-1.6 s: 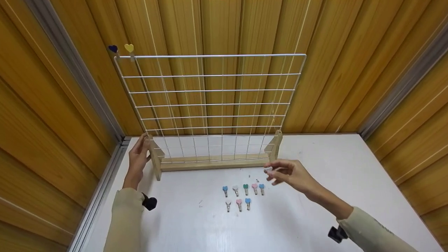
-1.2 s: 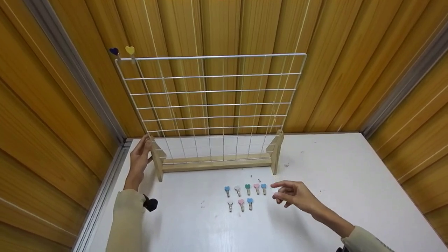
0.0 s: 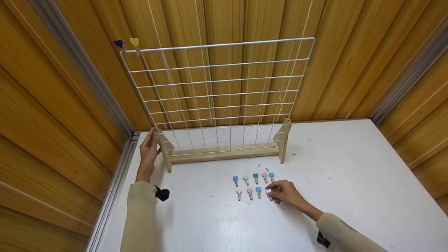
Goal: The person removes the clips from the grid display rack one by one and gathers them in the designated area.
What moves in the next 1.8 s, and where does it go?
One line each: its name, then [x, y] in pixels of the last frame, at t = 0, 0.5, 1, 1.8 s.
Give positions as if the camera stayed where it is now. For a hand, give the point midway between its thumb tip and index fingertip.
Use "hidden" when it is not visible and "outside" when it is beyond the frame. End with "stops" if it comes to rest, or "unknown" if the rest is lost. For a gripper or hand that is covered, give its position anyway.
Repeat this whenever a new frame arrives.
right hand: [271, 194] [273, 186] [241, 152] unknown

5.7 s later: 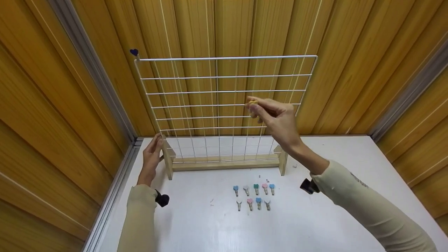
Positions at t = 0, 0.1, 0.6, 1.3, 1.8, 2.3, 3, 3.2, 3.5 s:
yellow heart clip: [253, 104] [256, 114] [271, 142] [288, 184] [279, 198] [278, 202] stops
right hand: [253, 105] [258, 114] [273, 146] [291, 184] [281, 199] [280, 203] [281, 198] [281, 191] [270, 163]

